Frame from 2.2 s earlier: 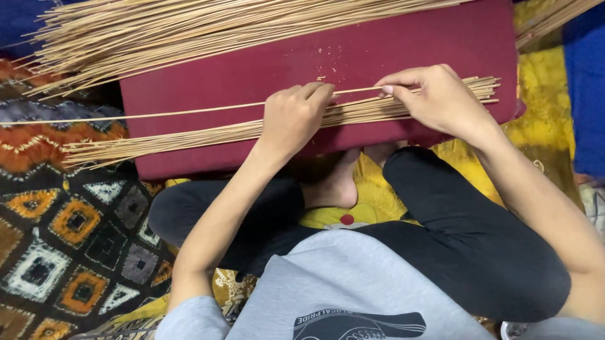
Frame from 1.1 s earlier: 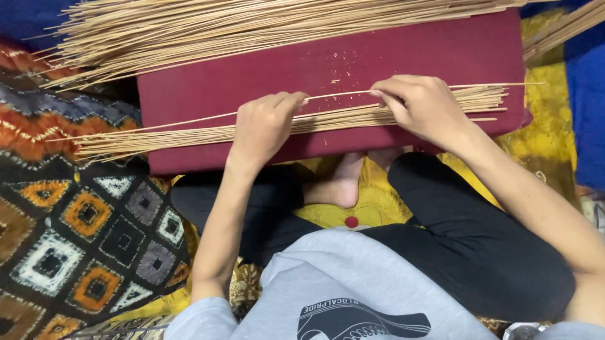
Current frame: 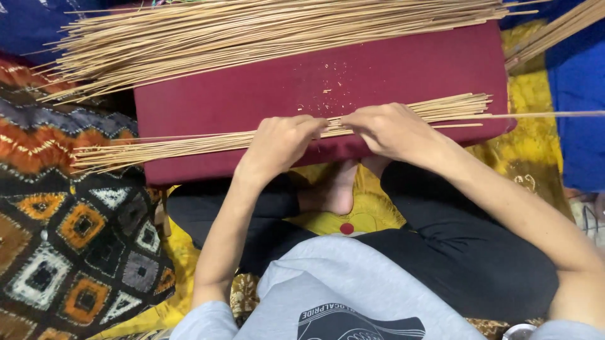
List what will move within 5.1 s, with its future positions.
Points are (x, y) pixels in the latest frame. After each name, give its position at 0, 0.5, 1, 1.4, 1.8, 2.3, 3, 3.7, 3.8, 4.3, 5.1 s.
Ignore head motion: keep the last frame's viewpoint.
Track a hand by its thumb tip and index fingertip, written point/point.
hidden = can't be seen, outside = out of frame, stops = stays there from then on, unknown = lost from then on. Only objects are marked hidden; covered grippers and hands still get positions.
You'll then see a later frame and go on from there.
thin bamboo stick: (373, 120) (394, 118) (401, 121) (400, 123) (418, 134) (445, 144) (480, 156) (505, 127) (509, 129) (516, 121) (510, 115)
left hand: (313, 128)/(321, 134) (315, 126)/(324, 130) (320, 123)/(325, 124) (315, 120)/(322, 121) (320, 122)/(326, 125) (317, 121)/(321, 124) (318, 127)/(324, 128) (315, 139)/(324, 140) (309, 138)/(317, 138) (305, 138)/(314, 136) (232, 126)/(240, 97)
right hand: (360, 125)/(350, 130) (353, 125)/(341, 126) (353, 127)/(341, 127) (355, 127)/(342, 126) (352, 130)/(338, 129) (355, 133)/(353, 135) (357, 136)/(358, 142) (341, 141)/(348, 151) (345, 139)/(347, 147) (330, 137)/(338, 142) (325, 125)/(321, 130)

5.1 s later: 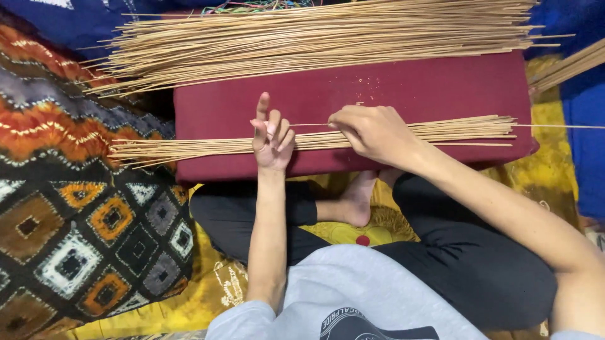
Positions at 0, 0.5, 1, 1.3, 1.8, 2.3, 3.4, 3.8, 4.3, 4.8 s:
thin bamboo stick: (520, 126) (470, 131) (412, 131) (344, 121) (304, 128) (239, 123) (232, 126) (215, 90) (241, 118) (296, 118)
left hand: (254, 118)/(265, 92) (260, 113)/(264, 104) (302, 122)/(305, 113) (284, 120)/(287, 112) (312, 129)/(314, 121) (288, 123)/(289, 114) (334, 122)/(341, 111) (341, 106)/(351, 90) (335, 106)/(350, 96) (333, 107)/(343, 108)
right hand: (342, 124)/(338, 129) (358, 124)/(348, 124) (351, 128)/(342, 126) (359, 127)/(349, 124) (356, 132)/(343, 131) (369, 129)/(361, 131) (376, 121)/(367, 120) (391, 111)/(380, 111) (468, 69)/(453, 73) (417, 106)/(410, 104)

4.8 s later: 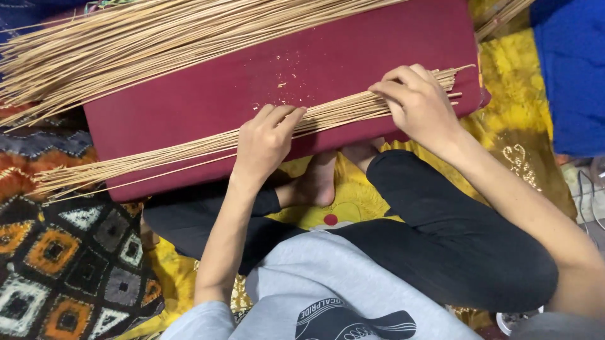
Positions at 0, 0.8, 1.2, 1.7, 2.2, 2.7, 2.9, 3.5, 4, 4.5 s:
thin bamboo stick: hidden hidden hidden (228, 60) (230, 55) (218, 69) (213, 95) (192, 144) (192, 142) (193, 151)
left hand: (292, 113)/(303, 111) (286, 141)/(288, 112) (282, 95)/(278, 72) (264, 52)/(264, 38) (257, 41)/(254, 36) (271, 52)/(276, 35) (280, 71)/(284, 55) (292, 102)/(293, 89) (300, 118)/(311, 107) (295, 125)/(311, 116)
right hand: (382, 90)/(375, 90) (387, 123)/(365, 94) (360, 89)/(342, 70) (335, 32)/(330, 24) (336, 29)/(330, 14) (322, 49)/(311, 41) (329, 60)/(312, 55) (381, 66)/(363, 59) (373, 84)/(359, 84) (376, 91)/(362, 95)

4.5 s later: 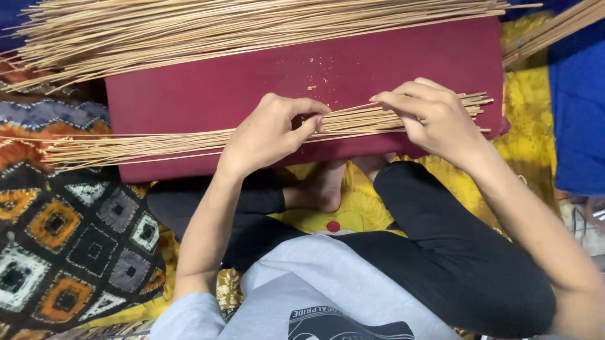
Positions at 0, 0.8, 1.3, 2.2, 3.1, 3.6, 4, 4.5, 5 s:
thin bamboo stick: (203, 135) (242, 211) (205, 167) (188, 141) (201, 151) (205, 170) (204, 160) (214, 147) (217, 144)
left hand: (311, 122)/(328, 115) (368, 132)/(386, 96) (331, 122)/(343, 119) (334, 116)/(327, 116) (330, 114)/(338, 113) (335, 126)/(341, 128) (322, 128)/(328, 129) (332, 123)/(332, 131) (334, 114)/(336, 124)
right hand: (394, 99)/(381, 101) (427, 66)/(417, 60) (389, 105)/(380, 104) (370, 99)/(348, 99) (369, 106)/(364, 109) (367, 122)/(360, 121) (370, 119)/(365, 121) (366, 121)/(357, 123) (386, 111)/(371, 112)

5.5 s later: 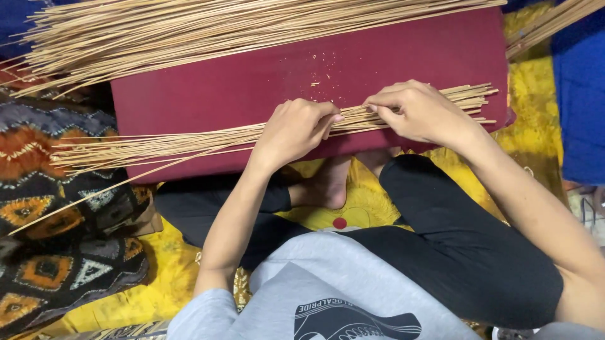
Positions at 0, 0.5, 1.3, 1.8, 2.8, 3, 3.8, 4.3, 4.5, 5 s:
thin bamboo stick: (210, 151) (212, 154) (261, 132) (292, 115) (332, 115) (343, 114) (386, 115) (417, 119) (433, 121) (458, 132)
left hand: (331, 116)/(330, 128) (332, 112)/(335, 119) (329, 113)/(335, 108) (328, 111)/(330, 109) (317, 118)/(323, 117) (315, 116)/(324, 116) (313, 118)/(321, 116) (306, 115)/(315, 113) (310, 114)/(316, 115) (315, 115)/(322, 115)
right hand: (378, 109)/(364, 108) (379, 104)/(366, 100) (386, 108)/(373, 104) (382, 109)/(370, 107) (362, 116)/(362, 118) (362, 118)/(362, 120) (358, 116)/(360, 124) (357, 118)/(366, 129) (352, 116)/(363, 129) (359, 124)/(348, 130)

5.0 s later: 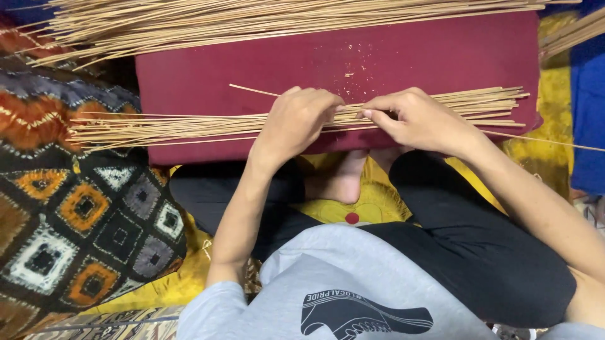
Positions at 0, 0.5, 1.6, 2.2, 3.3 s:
thin bamboo stick: (482, 131) (514, 143) (539, 160) (554, 160) (503, 96)
left hand: (333, 107)/(341, 108) (327, 100)/(332, 100) (314, 104)/(319, 104) (328, 112)/(334, 109) (241, 83)/(257, 82)
right hand: (378, 118)/(367, 124) (377, 115)/(364, 120) (368, 117)/(358, 118) (367, 121)/(349, 124) (386, 104)/(373, 108)

